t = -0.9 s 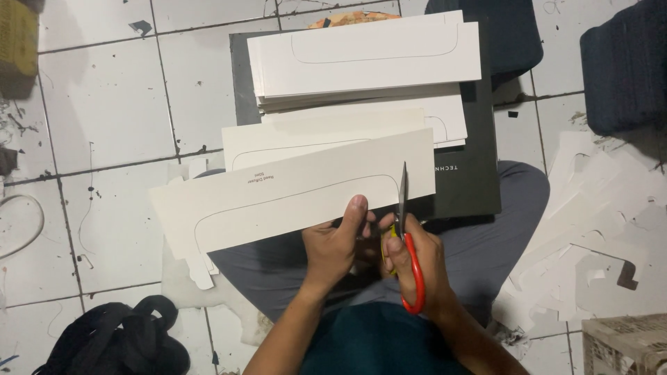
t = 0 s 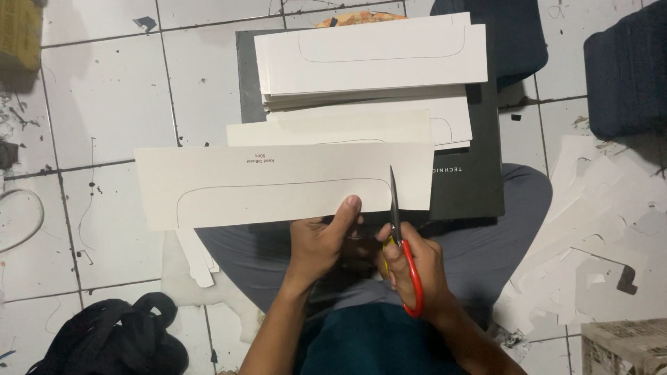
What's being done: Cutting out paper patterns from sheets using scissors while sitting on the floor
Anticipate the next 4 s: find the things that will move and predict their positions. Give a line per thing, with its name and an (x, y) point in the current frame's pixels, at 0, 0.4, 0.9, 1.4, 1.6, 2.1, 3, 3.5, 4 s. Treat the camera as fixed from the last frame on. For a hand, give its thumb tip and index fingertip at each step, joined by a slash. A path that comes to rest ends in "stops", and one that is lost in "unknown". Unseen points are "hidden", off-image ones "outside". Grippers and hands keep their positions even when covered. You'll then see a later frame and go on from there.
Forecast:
white paper sheet with drawn outline: (285, 186) (302, 153) (282, 139) (283, 136) (276, 132) (277, 111) (306, 98) (312, 101) (315, 111)
scissors with red and yellow handles: (399, 240) (383, 245) (390, 240) (390, 240) (388, 241) (387, 246) (382, 255) stops
left hand: (354, 202)/(360, 218) (347, 190)/(349, 211) (357, 193)/(347, 225) (359, 194)/(346, 230) (356, 193)/(346, 223) (353, 194)/(349, 207) (348, 200)/(339, 218) (346, 204)/(335, 224) (344, 205)/(333, 225)
right hand: (387, 248)/(377, 241) (372, 250)/(361, 242) (377, 242)/(366, 245) (378, 244)/(366, 244) (375, 244)/(363, 242) (375, 247)/(361, 242) (373, 260)/(361, 263) (372, 264)/(365, 272) (369, 262)/(365, 270)

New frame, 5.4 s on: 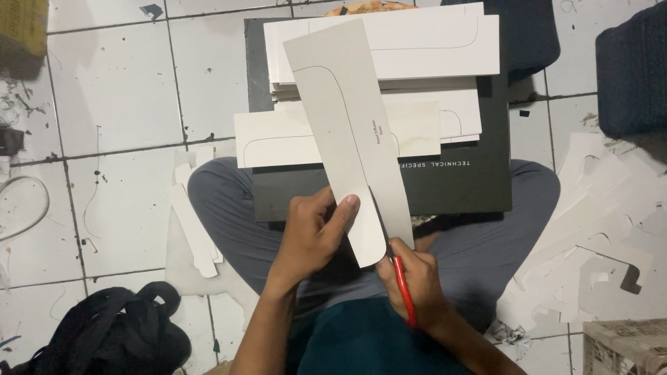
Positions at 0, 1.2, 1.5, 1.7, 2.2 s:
white paper sheet with drawn outline: (351, 140) (367, 178) (350, 193) (366, 212) (371, 215)
left hand: (355, 200)/(351, 221) (359, 204)/(361, 220) (330, 185)/(336, 193) (343, 195)/(343, 212) (350, 200)/(344, 223)

